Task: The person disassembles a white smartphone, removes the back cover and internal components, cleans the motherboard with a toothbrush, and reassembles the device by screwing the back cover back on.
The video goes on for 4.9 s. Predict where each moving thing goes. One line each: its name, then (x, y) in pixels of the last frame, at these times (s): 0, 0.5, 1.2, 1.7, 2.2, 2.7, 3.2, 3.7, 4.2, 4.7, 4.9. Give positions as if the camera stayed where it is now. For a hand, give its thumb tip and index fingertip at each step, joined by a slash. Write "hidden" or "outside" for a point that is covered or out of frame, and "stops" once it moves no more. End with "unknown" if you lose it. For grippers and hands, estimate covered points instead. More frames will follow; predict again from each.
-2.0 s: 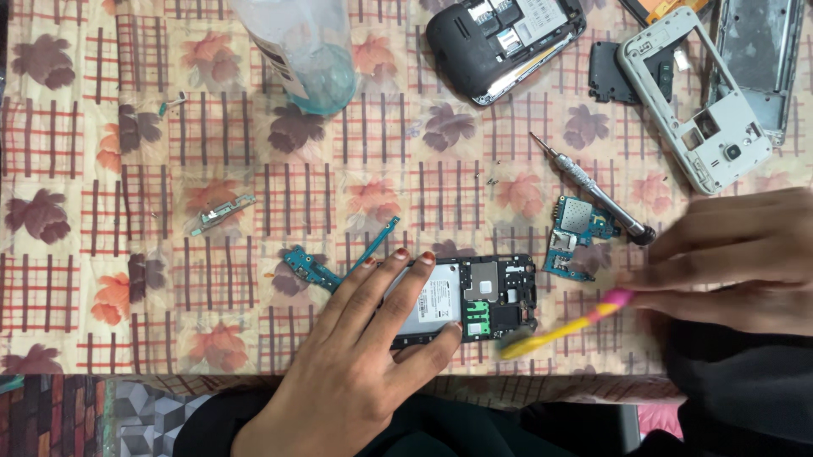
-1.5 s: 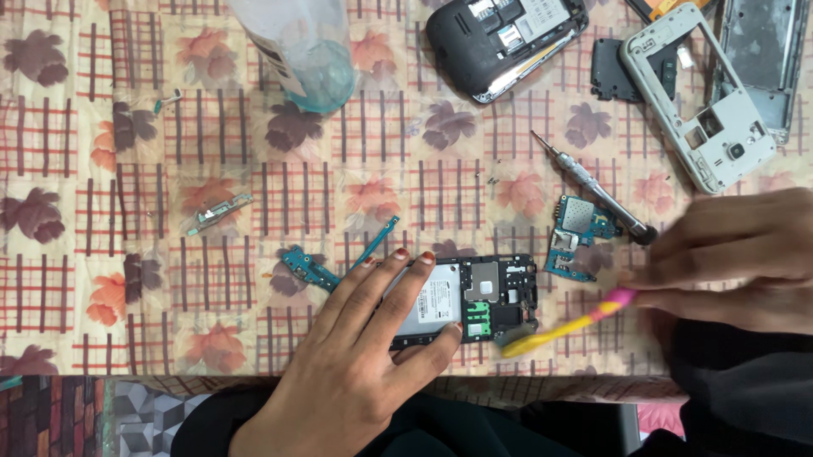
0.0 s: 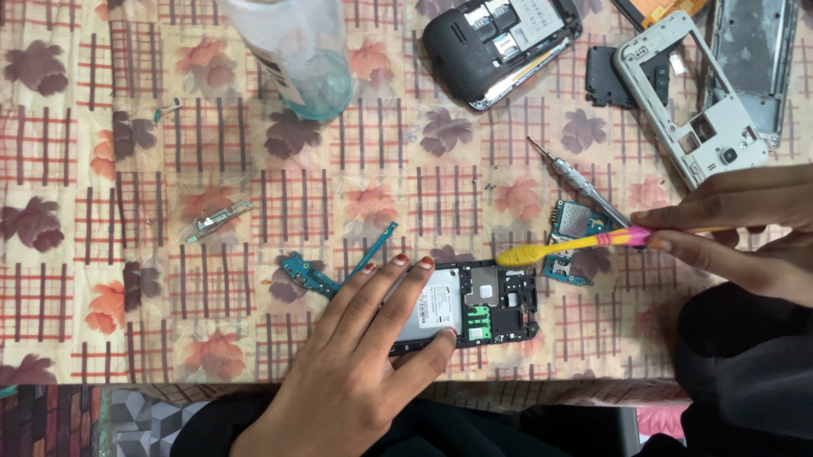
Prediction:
yellow and pink toothbrush: (633, 236) (632, 242) (568, 245) (698, 253) (678, 259) (654, 265) (647, 264) (638, 246) (660, 265) (660, 272) (612, 285)
right hand: (654, 245)/(646, 223) (652, 240)/(638, 210) (590, 265)/(579, 240) (729, 253)/(707, 221) (706, 273)/(676, 252) (693, 286)/(658, 256) (691, 286)/(664, 260) (681, 266)/(663, 242) (680, 282)/(652, 253) (686, 290)/(653, 260) (657, 293)/(625, 268)

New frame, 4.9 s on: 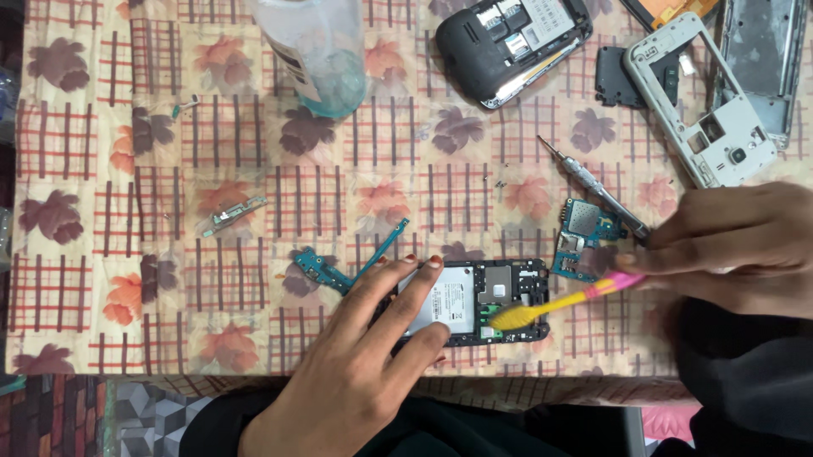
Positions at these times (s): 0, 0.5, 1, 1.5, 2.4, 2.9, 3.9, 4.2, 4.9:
yellow and pink toothbrush: (617, 282) (606, 299) (634, 282) (637, 283) (670, 307) (671, 271) (676, 281) (676, 298) (750, 227)
left hand: (425, 354)/(437, 329) (425, 351)/(425, 333) (431, 352)/(419, 340) (427, 352)/(419, 344) (427, 355)/(426, 343) (428, 358)/(428, 340) (426, 358)/(429, 339) (427, 356)/(427, 342) (439, 357)/(442, 338)
right hand: (662, 290)/(630, 265) (653, 302)/(646, 286) (668, 294)/(646, 276) (679, 289)/(664, 268) (701, 310)/(682, 291) (711, 287)/(687, 260) (718, 299)/(695, 279) (707, 312)/(679, 293) (697, 291)/(673, 267)

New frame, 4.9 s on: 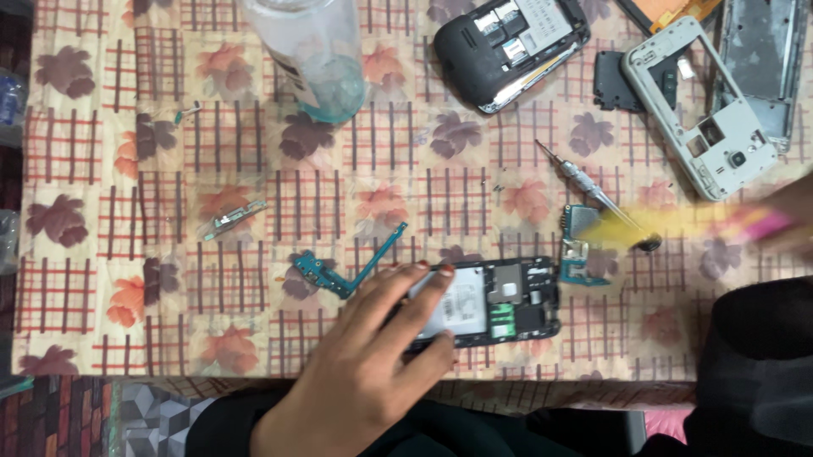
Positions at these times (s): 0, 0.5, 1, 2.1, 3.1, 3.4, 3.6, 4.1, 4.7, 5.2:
yellow and pink toothbrush: (750, 225) (560, 291) (555, 275) (544, 280) (571, 244) (616, 261) (569, 256) (587, 267) (544, 330) (618, 323)
opened black smartphone chassis: (475, 303) (479, 307) (470, 315) (470, 312) (498, 332) (488, 336) (486, 333) (488, 331) (484, 308) (480, 308)
left hand: (439, 357)/(441, 338) (415, 372)/(396, 281) (418, 370)/(397, 284) (418, 367)/(395, 287) (435, 378)/(428, 322) (438, 377)/(418, 329) (436, 376)/(418, 321) (441, 372)/(420, 321) (400, 356)/(404, 307) (394, 355)/(401, 310)
right hand: (698, 290)/(673, 265) (626, 298)/(581, 282) (614, 316)/(577, 316) (606, 301)/(560, 268) (632, 258)/(590, 230) (649, 275)/(594, 259) (642, 281)/(591, 254) (661, 284)/(616, 261) (622, 342)/(569, 320) (659, 330)/(608, 313)

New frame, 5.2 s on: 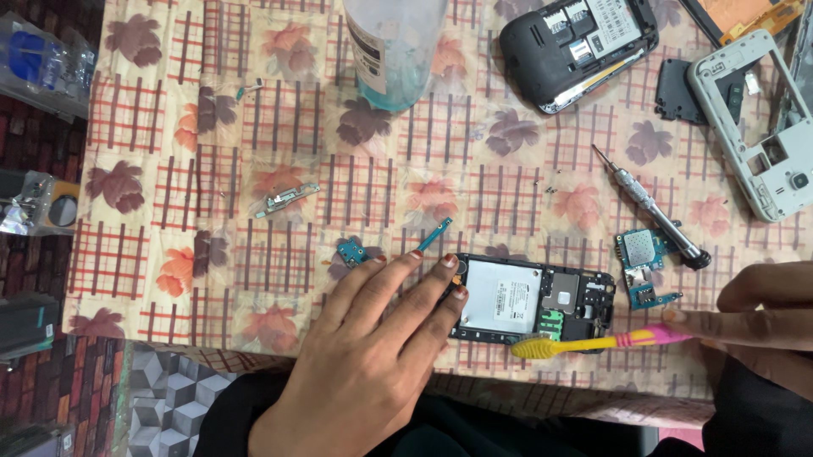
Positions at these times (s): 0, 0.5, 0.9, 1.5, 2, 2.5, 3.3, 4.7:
yellow and pink toothbrush: (654, 335) (692, 326) (651, 300) (696, 267) (713, 272) (681, 246) (662, 285) (558, 281)
left hand: (438, 340)/(449, 296) (436, 335)/(447, 295) (447, 343)/(451, 295) (446, 349)/(447, 297) (445, 348)/(446, 298) (441, 345)/(442, 298) (442, 346)/(445, 301) (455, 334)/(443, 307)
right hand: (697, 346)/(645, 324) (732, 324)/(688, 308) (727, 295)/(699, 279) (756, 274)/(729, 264) (743, 227)/(725, 215) (747, 265)/(696, 241) (686, 253)/(654, 224) (643, 295)/(594, 273)

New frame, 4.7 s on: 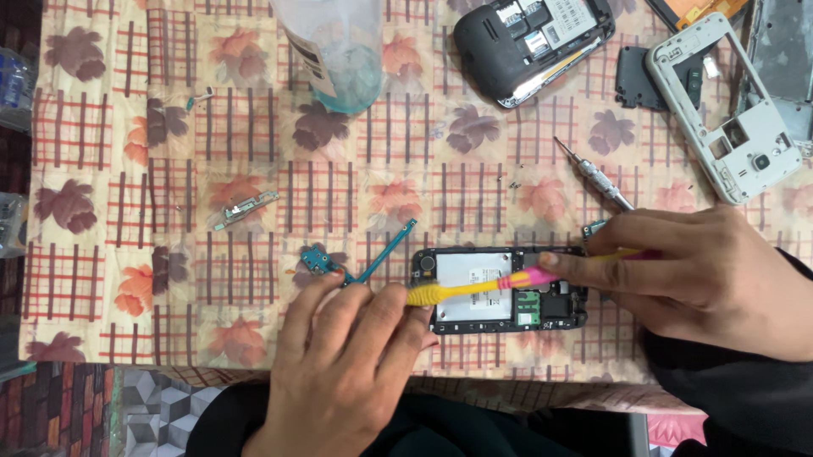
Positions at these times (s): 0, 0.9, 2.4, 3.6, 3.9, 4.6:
yellow and pink toothbrush: (535, 275) (541, 292) (622, 281) (674, 112) (669, 113) (660, 118)
teal L-shaped circuit board: (357, 279) (357, 279) (357, 279) (357, 279) (354, 283) (425, 342)
left hand: (429, 337)/(416, 310) (430, 346)/(405, 285) (427, 339)/(405, 287) (369, 310)/(329, 252) (359, 300)/(335, 265) (422, 355)/(405, 320)
right hand: (619, 285)/(569, 265) (627, 297)/(573, 280) (707, 278)/(666, 265) (708, 129)/(707, 119) (686, 135)/(704, 113) (652, 158)/(688, 75)

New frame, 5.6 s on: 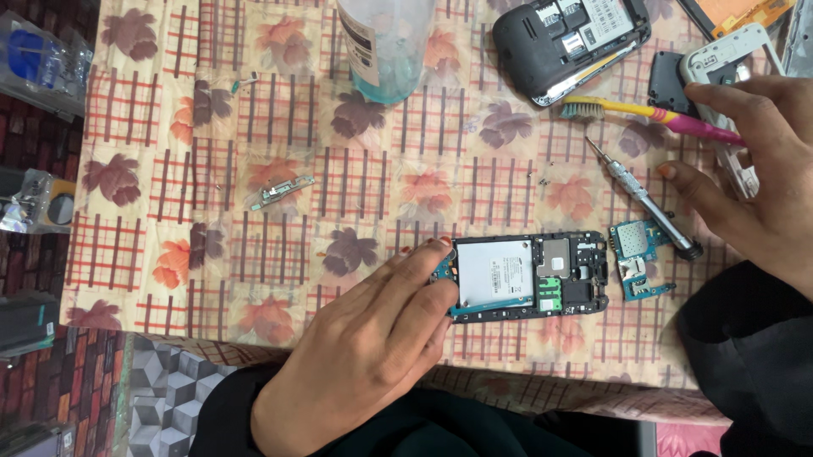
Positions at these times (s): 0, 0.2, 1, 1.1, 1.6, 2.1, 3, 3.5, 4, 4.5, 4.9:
opened black smartphone chassis: (521, 277) (521, 277) (527, 276) (526, 277) (525, 279) (526, 280) (526, 278) (526, 278) (519, 280) (486, 275) (462, 273)
teal L-shaped circuit board: (455, 308) (454, 315) (461, 313) (461, 313) (459, 313) (457, 314) (457, 314) (457, 313) (451, 315) (416, 307) (391, 303)
left hand: (442, 331)/(442, 287) (435, 337)/(437, 296) (442, 323)/(449, 291) (444, 323)/(451, 279) (448, 331)/(434, 268) (448, 331)/(431, 276) (446, 332)/(429, 274) (444, 331)/(431, 273) (456, 333)/(433, 283) (425, 327)/(399, 271) (398, 323)/(376, 274)
right hand: (670, 171)/(701, 92) (670, 169)/(702, 91) (666, 173)/(703, 87) (672, 176)/(707, 91) (614, 252)/(599, 242) (499, 300)/(472, 270) (498, 308)/(468, 267) (507, 311)/(471, 271) (582, 338)/(557, 295) (555, 373)/(544, 311) (543, 370)/(540, 295)

